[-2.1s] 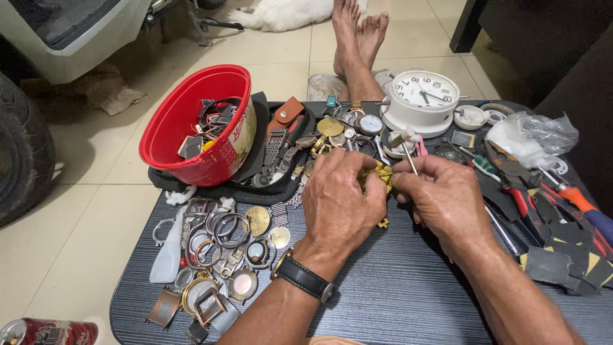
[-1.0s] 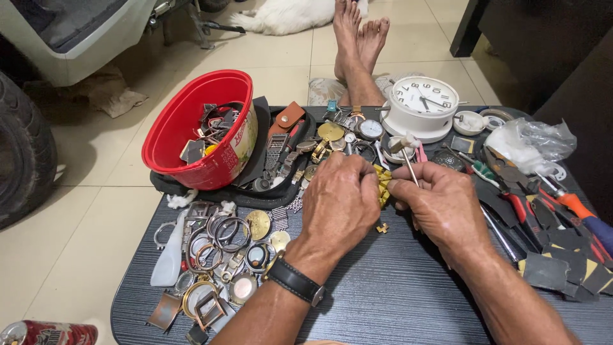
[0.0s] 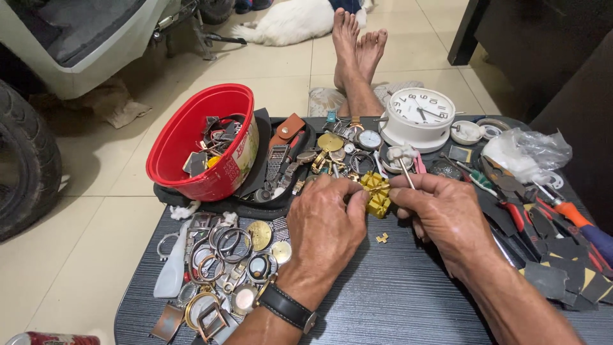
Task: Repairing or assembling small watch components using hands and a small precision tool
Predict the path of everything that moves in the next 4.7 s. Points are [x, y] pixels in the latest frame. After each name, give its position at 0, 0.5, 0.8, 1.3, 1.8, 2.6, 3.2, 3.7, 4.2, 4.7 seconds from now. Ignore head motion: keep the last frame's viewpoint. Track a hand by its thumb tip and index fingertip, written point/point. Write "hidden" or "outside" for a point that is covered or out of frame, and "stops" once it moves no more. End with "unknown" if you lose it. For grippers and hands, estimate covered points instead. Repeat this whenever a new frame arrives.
small metal watchmaker's hammer: [409, 179] [410, 183] [410, 184] [423, 179] [431, 176] [428, 183] [431, 184] [424, 184] [416, 187] [421, 184]
yellow slotted watch band holder block: [376, 195] [382, 198] [386, 201] [393, 208] [393, 208] [393, 208] [394, 207] [389, 204] [382, 202] [378, 198]
short gold watch band piece: [376, 189] [380, 184] [385, 182] [396, 183] [402, 185] [392, 184] [393, 188] [387, 188] [381, 192] [377, 189]
left hand: [359, 196]/[359, 194] [363, 189]/[373, 186] [371, 190]/[378, 187] [381, 182]/[385, 187] [390, 190]/[385, 200] [379, 191]/[373, 196] [379, 195]/[374, 195] [372, 197]/[370, 202] [359, 196]/[367, 194] [345, 180]/[357, 158]
right hand: [394, 197]/[394, 184] [391, 196]/[390, 184] [390, 193]/[391, 185] [403, 179]/[397, 173] [420, 175]/[410, 184] [405, 195]/[403, 182] [410, 196]/[401, 187] [407, 200]/[398, 193] [399, 199]/[395, 193] [392, 195]/[396, 192]

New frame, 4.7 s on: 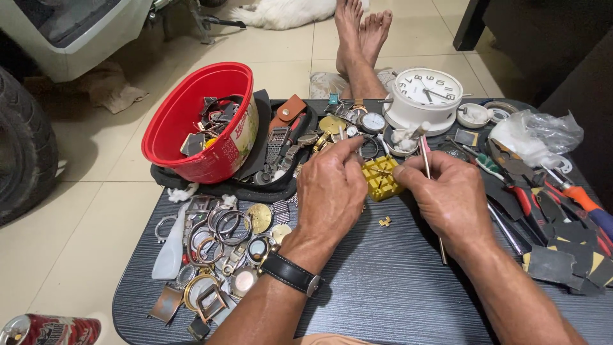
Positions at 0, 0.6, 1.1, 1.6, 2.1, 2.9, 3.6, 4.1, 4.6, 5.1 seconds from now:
small metal watchmaker's hammer: [426, 165] [421, 165] [417, 165] [416, 164] [417, 164] [421, 157] [413, 159] [417, 148] [432, 128] [426, 165]
yellow slotted watch band holder block: [381, 178] [380, 180] [383, 185] [382, 185] [384, 186] [390, 186] stops
left hand: [347, 159]/[360, 137] [352, 148]/[365, 142] [359, 159]/[364, 152] [364, 162]/[369, 163] [371, 160]/[376, 162] [368, 161]/[375, 161] [383, 169]/[386, 161] [383, 169]/[387, 163] [383, 167]/[385, 161] [376, 169]/[375, 162]
right hand: [396, 176]/[400, 173] [385, 175]/[397, 176] [399, 174]/[398, 173] [399, 173]/[399, 173] [399, 173]/[398, 175] [405, 161]/[401, 169] [424, 172]/[419, 172] [424, 157]/[424, 150] [433, 143]/[423, 161] [412, 183]/[410, 160]

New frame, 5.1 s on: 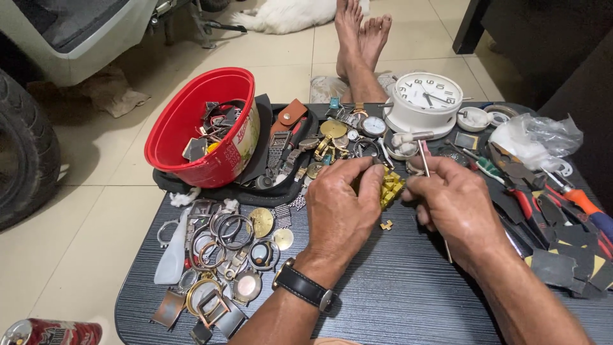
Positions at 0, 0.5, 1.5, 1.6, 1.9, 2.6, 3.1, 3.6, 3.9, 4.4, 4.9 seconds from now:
small metal watchmaker's hammer: [426, 168] [413, 173] [411, 170] [411, 170] [413, 168] stops
left hand: [377, 172]/[375, 165] [375, 169]/[371, 163] [362, 165]/[362, 165] [362, 165]/[363, 166] [359, 162]/[365, 167] [366, 163]/[372, 164] [364, 164]/[372, 168] [367, 165]/[373, 168] [375, 164]/[381, 165] stops
right hand: [413, 186]/[410, 163] [415, 189]/[405, 172] [396, 176]/[401, 190] [399, 177]/[402, 190] [402, 182]/[406, 179] [401, 187]/[399, 178] [400, 180]/[402, 181] [402, 181]/[404, 178] stops

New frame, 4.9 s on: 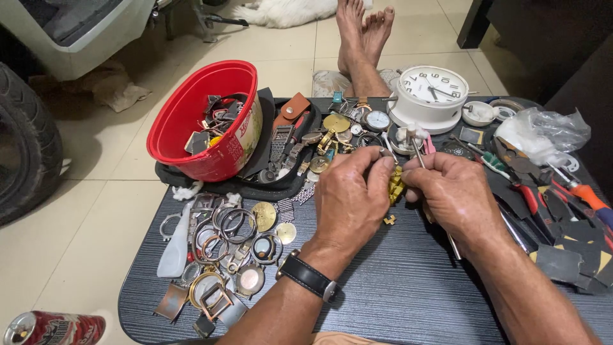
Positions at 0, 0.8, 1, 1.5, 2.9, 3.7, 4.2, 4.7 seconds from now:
left hand: [380, 157]/[389, 160] [384, 162]/[383, 163] [385, 163]/[383, 164] [383, 163]/[382, 164] [384, 164]/[382, 161] [383, 164]/[382, 164] [376, 160]/[376, 159] [370, 159]/[372, 162]

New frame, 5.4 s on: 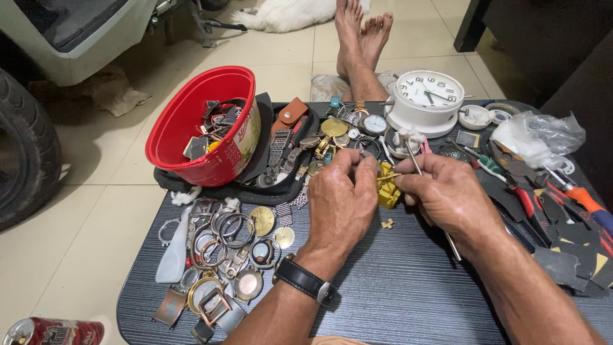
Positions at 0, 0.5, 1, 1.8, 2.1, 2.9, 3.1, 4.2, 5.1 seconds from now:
small metal watchmaker's hammer: [417, 168] [423, 165] [421, 165] [423, 165] [423, 165] [451, 122] [445, 135] [425, 163] [437, 159]
yellow slotted watch band holder block: [387, 186] [389, 185] [391, 187] [392, 187] [392, 187] [403, 181] [404, 183] [393, 183] [398, 182]
left hand: [370, 164]/[370, 167] [372, 164]/[372, 168] [380, 165]/[379, 160] [382, 165]/[382, 166] [382, 166]/[381, 164] [399, 168]/[397, 161] [398, 169]/[397, 164] [378, 163]/[376, 168] [381, 164]/[378, 171]
right hand: [403, 181]/[394, 176] [410, 179]/[401, 170] [405, 178]/[399, 174] [411, 180]/[400, 169] [411, 181]/[400, 169] [456, 149]/[449, 137] [452, 154]/[444, 155] [410, 181]/[406, 174] [419, 171]/[415, 165]

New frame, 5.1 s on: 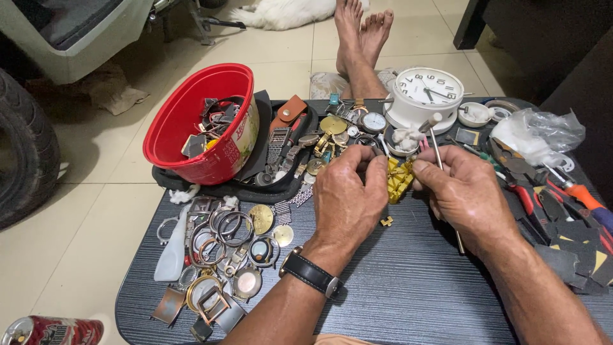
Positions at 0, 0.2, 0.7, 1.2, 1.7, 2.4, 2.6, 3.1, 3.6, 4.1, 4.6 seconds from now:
small metal watchmaker's hammer: [438, 156] [436, 156] [434, 157] [431, 160] [430, 160] [430, 161] [430, 160] [428, 159] [429, 159] [427, 153] [427, 171]
left hand: [381, 161]/[378, 168] [381, 160]/[380, 162] [389, 163]/[387, 166] [390, 165]/[389, 166] [391, 165]/[390, 166] [391, 166]/[390, 165] [386, 162]/[386, 162] [386, 161]/[386, 163] [386, 161]/[386, 162] [384, 161]/[385, 163] [362, 161]/[374, 149]
right hand: [420, 167]/[415, 162] [419, 170]/[413, 164] [418, 170]/[412, 165] [411, 174]/[411, 168] [411, 174]/[410, 168] [412, 174]/[410, 167] [406, 170]/[410, 170] [408, 170]/[409, 170] [408, 171]/[410, 171] [417, 159]/[411, 174] [433, 189]/[434, 181]

